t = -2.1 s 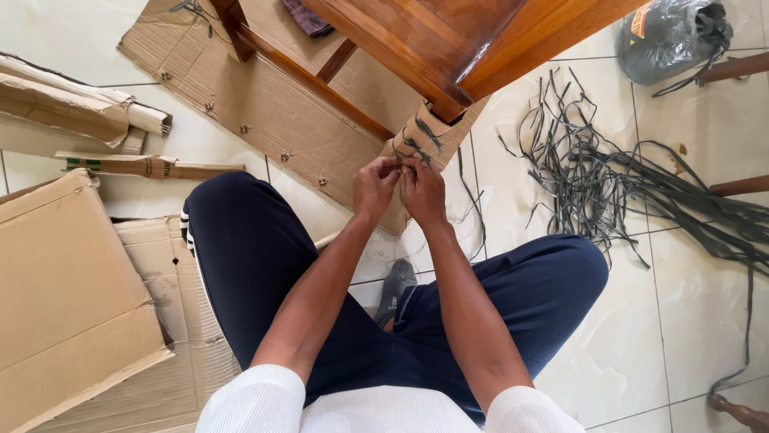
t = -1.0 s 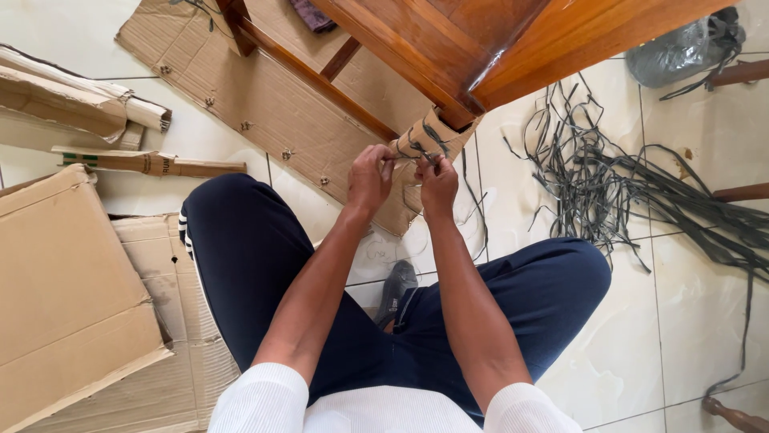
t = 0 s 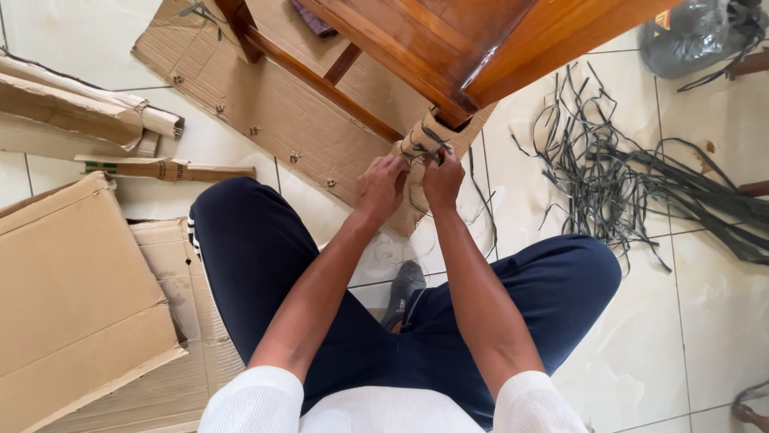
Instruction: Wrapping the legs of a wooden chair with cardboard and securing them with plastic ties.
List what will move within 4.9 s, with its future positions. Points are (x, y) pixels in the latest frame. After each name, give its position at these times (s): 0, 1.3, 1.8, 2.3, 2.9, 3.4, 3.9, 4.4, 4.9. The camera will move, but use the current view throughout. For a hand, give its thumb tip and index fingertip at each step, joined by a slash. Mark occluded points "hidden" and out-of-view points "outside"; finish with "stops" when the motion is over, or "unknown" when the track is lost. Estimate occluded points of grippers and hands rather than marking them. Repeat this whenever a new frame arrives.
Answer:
short black plastic tie: (415, 154) (412, 137) stops
thin black plastic tie: hidden (419, 193) (403, 188) (405, 182) (395, 174) (390, 156) (512, 105) (537, 72) (573, 61)
left hand: (404, 172)/(405, 169) (411, 195)/(412, 187) (406, 185)/(395, 182) (398, 172)/(396, 177) (371, 152)/(368, 155) (373, 156)/(372, 159) (335, 129)/(337, 134) (345, 90)/(348, 84) (339, 171)/(332, 157)
right hand: (430, 152)/(434, 150) (428, 220)/(427, 198) (415, 201)/(409, 188) (413, 190)/(414, 191) (413, 192)/(414, 198) (407, 158)/(417, 169) (523, 107)/(530, 107) (561, 74)/(572, 74) (598, 68)/(591, 80)

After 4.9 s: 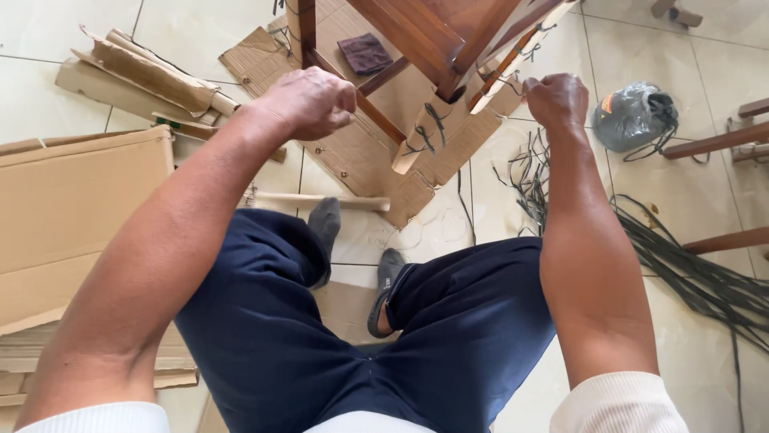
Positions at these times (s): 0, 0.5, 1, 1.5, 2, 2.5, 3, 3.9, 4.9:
thin black plastic tie: (514, 84) (538, 94) (454, 145) (387, 151) (373, 177) (366, 170) (368, 179) (370, 182) (379, 181)
left hand: (353, 119)/(348, 114) (338, 148)/(336, 142) (338, 163)/(337, 156) (363, 182)/(367, 157) (368, 171)/(369, 172) (354, 181)/(354, 181) (369, 186)/(372, 194) (366, 190)/(368, 190) (380, 185)/(385, 190)
right hand: (530, 88)/(528, 98) (550, 98)/(560, 98) (455, 146)/(463, 150) (405, 171)/(405, 166) (404, 185)/(402, 175) (394, 178)/(392, 182) (368, 196)/(369, 197) (371, 179)/(372, 175) (380, 185)/(380, 182)

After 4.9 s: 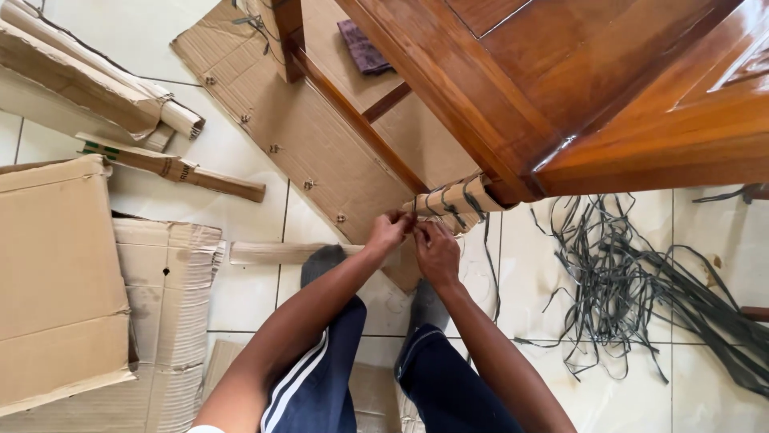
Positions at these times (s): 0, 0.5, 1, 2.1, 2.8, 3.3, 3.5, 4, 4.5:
left hand: (410, 212)/(415, 218) (414, 225)/(417, 227) (406, 230)/(412, 219) (396, 215)/(397, 211) (405, 234)/(415, 230) (407, 223)/(407, 222) (405, 208)/(411, 218) (416, 213)/(411, 219) (413, 212)/(412, 220)
right hand: (417, 230)/(418, 225) (424, 226)/(427, 223) (416, 231)/(416, 225) (439, 217)/(442, 219) (425, 227)/(420, 220) (418, 223)/(420, 216) (421, 222)/(422, 216) (420, 223)/(422, 219) (423, 218)/(427, 218)

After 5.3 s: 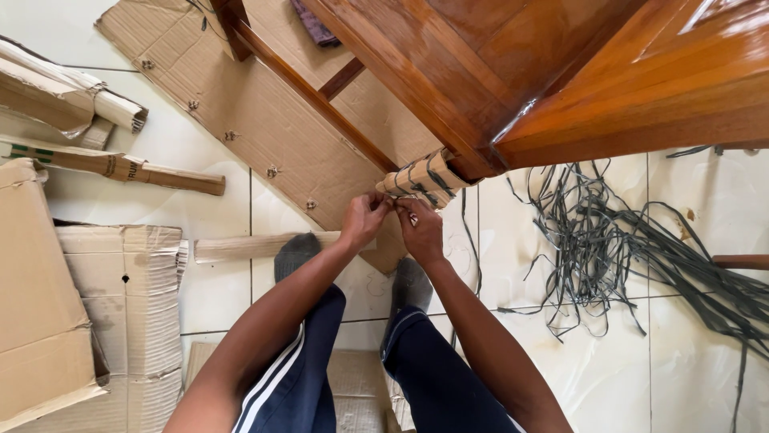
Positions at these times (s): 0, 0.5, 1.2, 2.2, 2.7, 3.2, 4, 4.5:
varnished wooden chair: (505, 72) (505, 72) (505, 72) (505, 72) (505, 72) (511, 68) (497, 22) (442, 38)
left hand: (390, 199)/(389, 203) (388, 205)/(388, 202) (377, 201)/(379, 195) (340, 166)/(341, 162) outside outside outside (273, 89)/(261, 52)
right hand: (400, 207)/(399, 201) (398, 209)/(396, 202) (412, 199)/(407, 203) (462, 192)/(461, 194) (507, 199)/(569, 147) (517, 142)/(591, 130) (592, 97)/(670, 52) (629, 99)/(684, 57)

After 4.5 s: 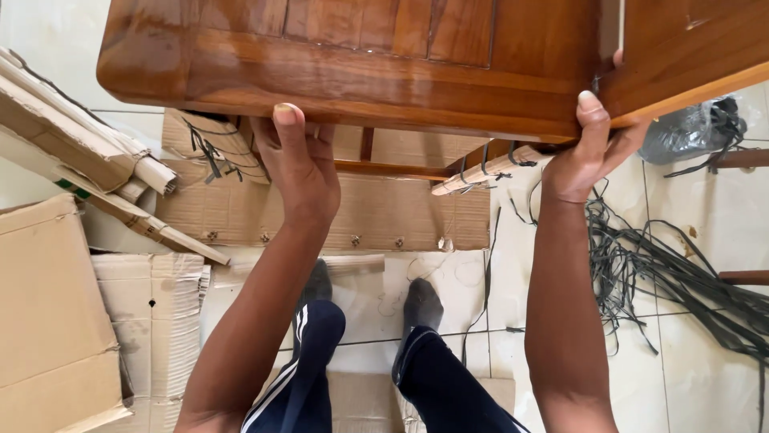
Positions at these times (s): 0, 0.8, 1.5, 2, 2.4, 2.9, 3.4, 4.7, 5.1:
varnished wooden chair: (421, 66) (415, 78) (399, 88) stops
pale folded cardboard strip: (315, 263) (298, 268) (354, 201) (342, 194) (340, 174) (342, 170) (350, 170) (361, 177) (361, 177)
left hand: (279, 113)/(270, 86) (351, 266)/(354, 252) (346, 173)/(339, 161) (302, 178)/(297, 172) (302, 170)/(300, 173) (340, 186)/(328, 175) (340, 180)/(321, 168) (389, 263)/(393, 239) (392, 291)/(397, 280)
right hand: (588, 106)/(630, 68) (608, 114)/(655, 91) (411, 225)/(420, 197) (402, 220)/(409, 199) (404, 189)/(406, 163) (403, 188)/(404, 156) (395, 189)/(402, 165) (478, 261)/(485, 249) (501, 276)/(511, 263)

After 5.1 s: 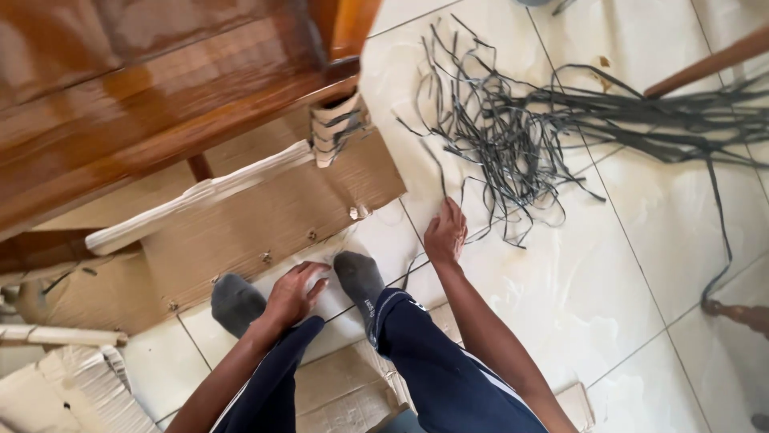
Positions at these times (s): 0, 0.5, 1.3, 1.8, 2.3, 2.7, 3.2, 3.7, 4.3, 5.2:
long black plastic tie: (441, 192) (441, 192) (414, 213) (323, 227) (288, 208) (284, 234) (299, 206) (306, 208) (404, 200) (409, 203)
tangled pile of black plastic ties: (499, 135) (499, 135) (499, 135) (499, 135) (499, 135) (499, 135) (499, 135) (499, 135) (499, 135) (473, 149)
left hand: (326, 282)/(327, 269) (325, 277)/(327, 267) (330, 268)/(331, 258) (326, 221)/(332, 218) (218, 188)/(230, 190) (199, 194)/(215, 187) (289, 193)/(296, 185) (275, 189)/(280, 183) (327, 245)/(318, 226) (334, 255)/(332, 240)
right hand: (435, 216)/(440, 199) (459, 176)/(462, 162) (415, 204)/(412, 209) (337, 241)/(332, 239) (356, 222)/(351, 235) (355, 256)/(357, 258) (308, 225)/(299, 215) (327, 218)/(317, 227) (401, 204)/(408, 199) (419, 219)/(430, 203)

